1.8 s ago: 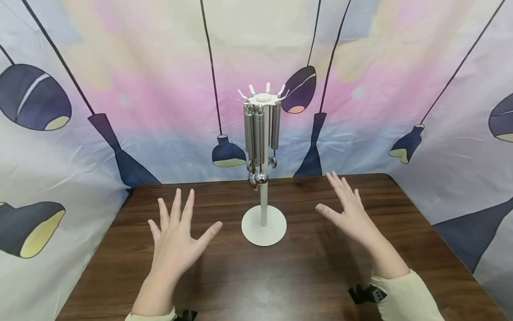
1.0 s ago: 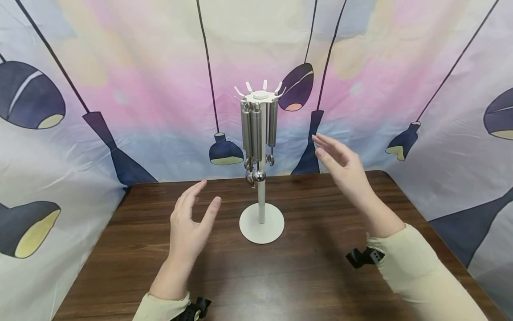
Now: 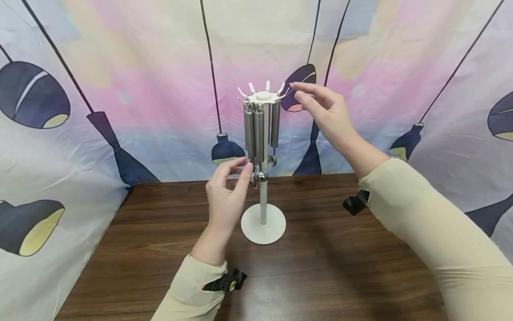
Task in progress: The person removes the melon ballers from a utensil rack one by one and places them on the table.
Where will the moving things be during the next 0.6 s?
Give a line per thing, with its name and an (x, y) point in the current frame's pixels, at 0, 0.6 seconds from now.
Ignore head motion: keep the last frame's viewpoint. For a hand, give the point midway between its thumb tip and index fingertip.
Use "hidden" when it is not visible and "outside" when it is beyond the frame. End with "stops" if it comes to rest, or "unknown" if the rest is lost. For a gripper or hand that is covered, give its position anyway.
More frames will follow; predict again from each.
left hand: (242, 162) (248, 151)
right hand: (288, 90) (261, 84)

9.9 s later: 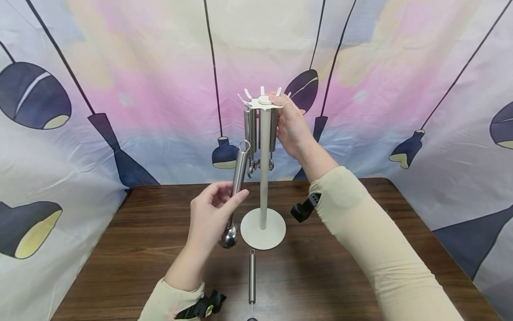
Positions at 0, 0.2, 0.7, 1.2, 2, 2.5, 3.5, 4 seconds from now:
large steel melon baller: (236, 192) (233, 202) (222, 225) (221, 244) (232, 270) (233, 278) stops
left hand: (235, 190) (230, 200) (219, 219) (218, 234) (228, 259) (229, 269) (230, 270) (225, 240)

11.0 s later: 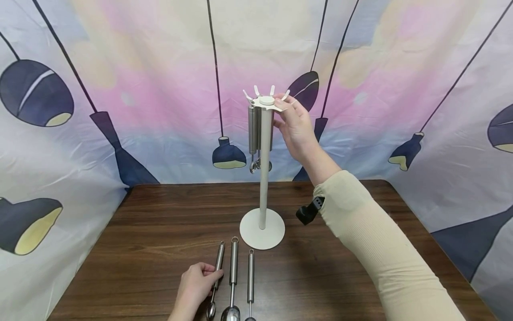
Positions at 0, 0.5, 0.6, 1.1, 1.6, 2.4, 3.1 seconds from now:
left hand: (211, 274) (213, 274) (213, 274) (212, 272) (213, 236) (239, 184) (244, 148)

